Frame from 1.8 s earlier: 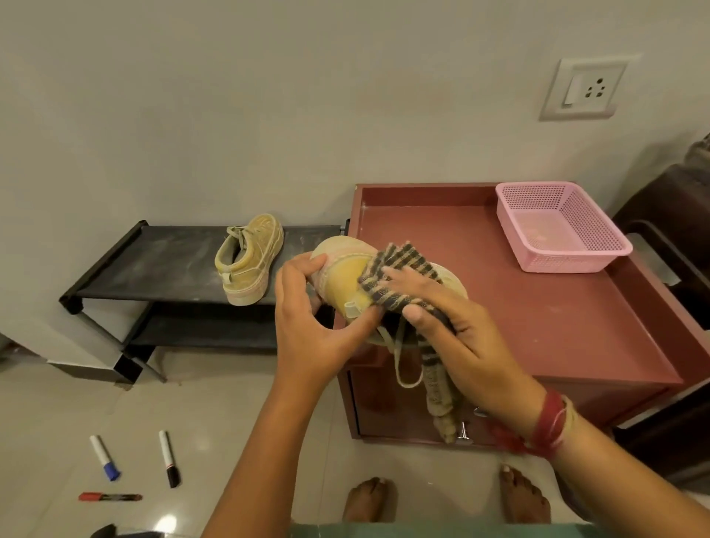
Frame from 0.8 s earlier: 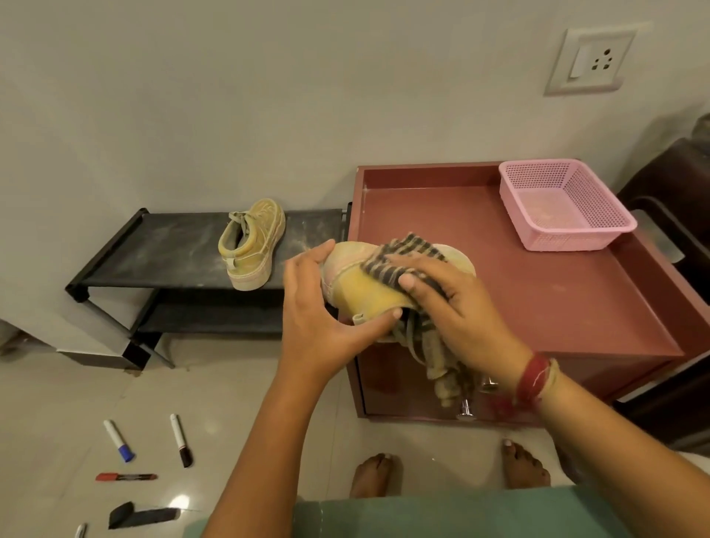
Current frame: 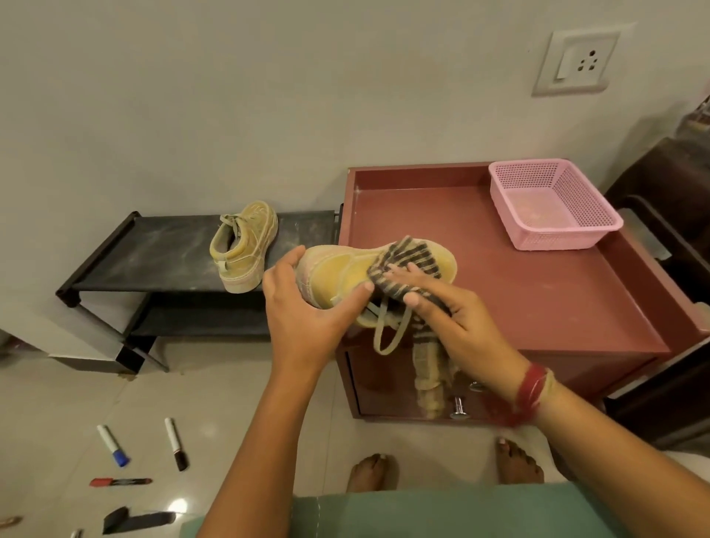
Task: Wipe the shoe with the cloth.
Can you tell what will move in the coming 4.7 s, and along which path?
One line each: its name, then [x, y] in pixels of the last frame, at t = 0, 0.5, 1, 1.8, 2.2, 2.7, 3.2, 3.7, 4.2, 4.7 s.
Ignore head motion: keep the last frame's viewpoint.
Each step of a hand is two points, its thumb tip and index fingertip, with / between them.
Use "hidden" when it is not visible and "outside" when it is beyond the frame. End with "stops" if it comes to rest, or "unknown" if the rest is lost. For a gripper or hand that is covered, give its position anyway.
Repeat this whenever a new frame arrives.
yellow sneaker: [366, 280] [373, 284] [382, 287] [399, 287] [374, 281] [380, 278] [369, 278] [379, 276] [376, 283] [394, 282]
striped cloth: [417, 300] [426, 297] [426, 292] [459, 303] [421, 298] [439, 297] [422, 306] [428, 291] [420, 286] [457, 305]
left hand: [367, 285]/[304, 240] [384, 295]/[319, 241] [405, 311]/[341, 241] [406, 312]/[342, 242] [383, 291]/[319, 238] [377, 287]/[313, 243] [375, 287]/[313, 241] [384, 289]/[318, 236] [401, 306]/[338, 238] [405, 309]/[344, 237]
right hand: [402, 298]/[387, 273] [409, 276]/[403, 249] [410, 275]/[390, 265] [443, 254]/[436, 253] [405, 290]/[385, 264] [433, 266]/[429, 249] [410, 287]/[393, 266] [416, 270]/[405, 244] [400, 273]/[379, 261] [444, 250]/[432, 245]

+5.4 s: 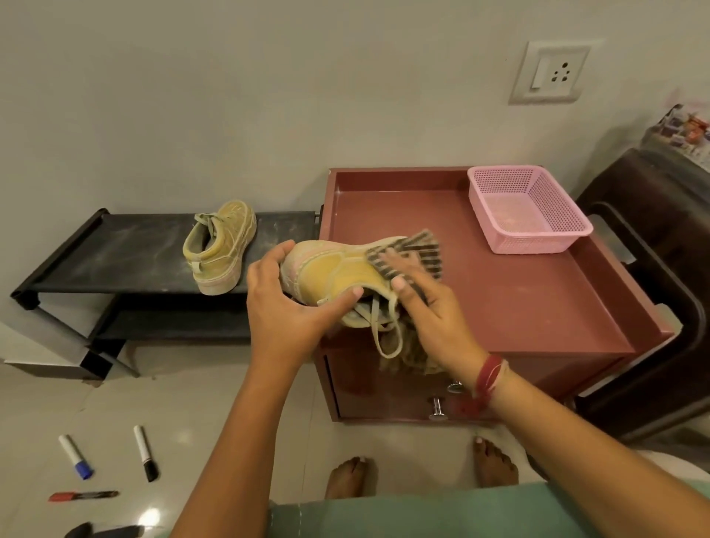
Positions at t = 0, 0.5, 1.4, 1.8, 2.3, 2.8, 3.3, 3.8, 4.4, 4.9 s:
yellow sneaker: [351, 277] [353, 274] [345, 292] [371, 279] [359, 276] [352, 275] [354, 272] [370, 271] [389, 277] [402, 262]
striped cloth: [408, 288] [407, 299] [381, 288] [436, 315] [424, 308] [422, 309] [450, 309] [436, 294] [416, 245] [444, 254]
left hand: [357, 289]/[292, 236] [351, 282]/[286, 238] [370, 302]/[315, 235] [373, 304]/[311, 231] [348, 284]/[284, 239] [333, 270]/[273, 246] [339, 274]/[277, 239] [382, 298]/[316, 230] [427, 285]/[352, 200] [446, 298]/[359, 203]
right hand: [395, 278]/[385, 254] [402, 275]/[391, 251] [363, 280]/[336, 259] [439, 260]/[430, 247] [416, 266]/[409, 250] [416, 272]/[417, 256] [459, 252]/[446, 252] [429, 260]/[422, 247] [386, 255]/[369, 214] [420, 234]/[399, 210]

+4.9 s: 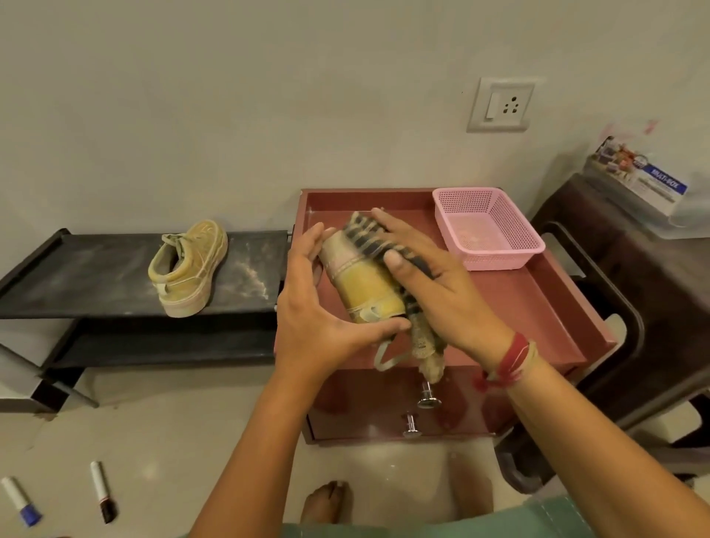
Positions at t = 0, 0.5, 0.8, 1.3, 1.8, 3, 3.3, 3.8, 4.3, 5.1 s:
yellow sneaker: [364, 283] [363, 282] [361, 285] [353, 284] [340, 290] [333, 300] [331, 299] [338, 298] [337, 294] [322, 298]
striped cloth: [402, 275] [403, 278] [399, 280] [404, 292] [396, 303] [394, 298] [393, 304] [412, 321] [413, 314] [398, 304]
left hand: [405, 317]/[323, 226] [401, 316]/[327, 238] [400, 318]/[329, 237] [380, 319]/[314, 239] [364, 327]/[301, 249] [355, 335]/[296, 254] [355, 332]/[294, 252] [353, 334]/[295, 254] [349, 327]/[289, 252] [317, 337]/[267, 265]
right hand: [379, 257]/[360, 234] [378, 253]/[359, 229] [380, 258]/[360, 231] [388, 260]/[369, 254] [377, 265]/[361, 251] [374, 279]/[370, 259] [375, 286]/[368, 263] [393, 272]/[387, 256] [404, 264]/[391, 260] [378, 280]/[374, 261]

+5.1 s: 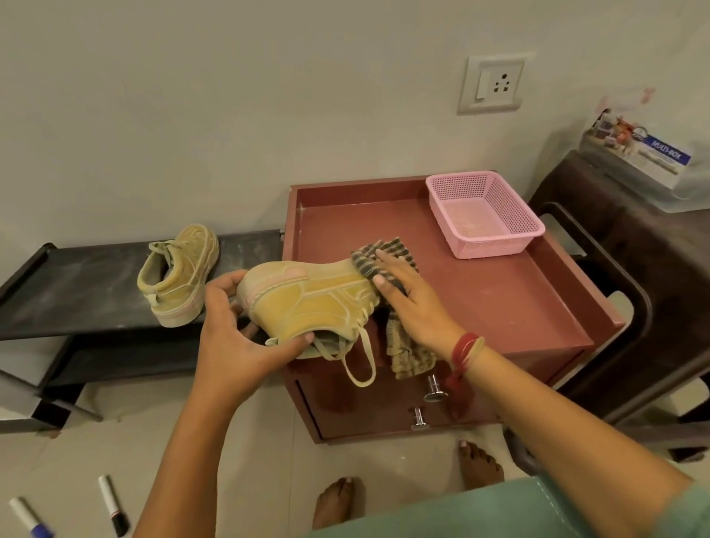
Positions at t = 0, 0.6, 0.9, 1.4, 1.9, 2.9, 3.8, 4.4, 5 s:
yellow sneaker: [316, 301] [314, 299] [326, 293] [314, 296] [329, 285] [334, 290] [339, 277] [360, 251] [402, 251]
striped cloth: [397, 300] [400, 306] [413, 271] [358, 282] [428, 287] [424, 313] [411, 299] [502, 265] [491, 288]
left hand: [314, 342]/[256, 270] [312, 344]/[254, 271] [341, 336]/[264, 246] [346, 337]/[243, 239] [339, 320]/[247, 238] [337, 331]/[275, 252] [307, 303]/[290, 257] [404, 253]/[293, 185] [459, 282]/[380, 190]
right hand: [375, 276]/[368, 256] [390, 273]/[388, 259] [407, 225]/[400, 217] [326, 268]/[318, 235] [420, 242]/[409, 252] [421, 271]/[415, 289] [410, 280]/[392, 260] [514, 214]/[500, 198] [486, 244]/[460, 222]

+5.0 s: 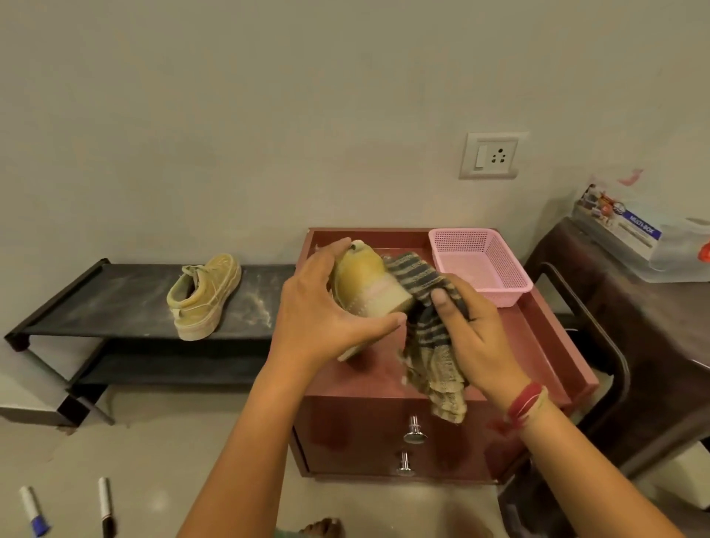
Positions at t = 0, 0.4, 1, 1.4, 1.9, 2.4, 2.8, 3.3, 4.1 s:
yellow sneaker: [368, 291] [350, 296] [323, 296] [307, 304] [270, 323] [258, 322] [267, 325] [284, 326] [280, 320]
striped cloth: [430, 327] [407, 325] [380, 340] [367, 351] [341, 352] [297, 343] [316, 349] [353, 347] [352, 341]
left hand: [408, 320]/[358, 241] [384, 317]/[340, 240] [349, 316]/[307, 244] [320, 335]/[283, 256] [271, 359]/[234, 286] [281, 363]/[244, 294] [288, 359]/[254, 281] [293, 356]/[258, 282] [299, 348]/[258, 276]
right hand: [430, 291]/[408, 272] [397, 297]/[378, 278] [381, 293]/[362, 283] [363, 311]/[343, 299] [329, 329]/[311, 310] [287, 355]/[269, 317] [307, 356]/[290, 323] [339, 330]/[335, 307] [336, 336]/[329, 309]

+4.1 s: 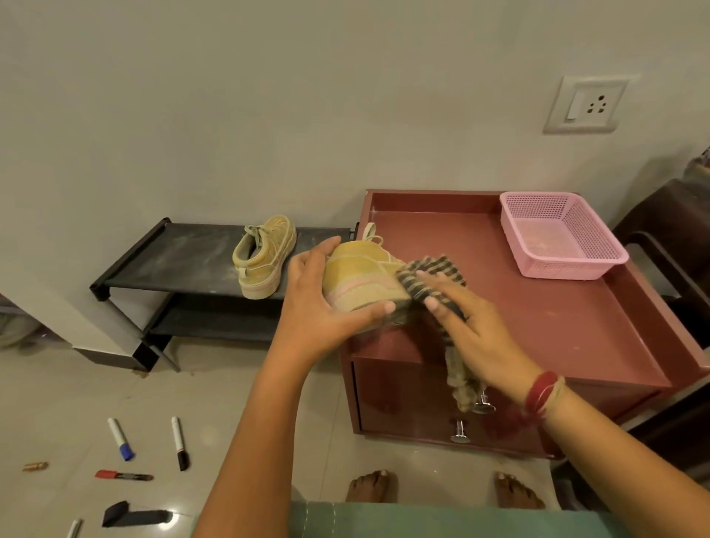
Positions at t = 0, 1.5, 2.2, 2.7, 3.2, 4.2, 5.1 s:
yellow sneaker: [368, 280] [371, 287] [375, 288] [370, 287] [374, 288] [375, 295] [388, 264]
striped cloth: [442, 305] [445, 311] [475, 331] [455, 313] [483, 318] [476, 319] [430, 284]
left hand: [393, 309]/[342, 234] [371, 331]/[335, 247] [367, 327]/[339, 247] [364, 322]/[335, 247] [365, 321]/[337, 246] [343, 352]/[339, 253] [428, 306]/[389, 235]
right hand: [425, 298]/[414, 271] [424, 309]/[410, 285] [469, 284]/[457, 278] [441, 301]/[432, 276] [479, 273]/[467, 263] [482, 271]/[467, 274] [431, 310]/[408, 272]

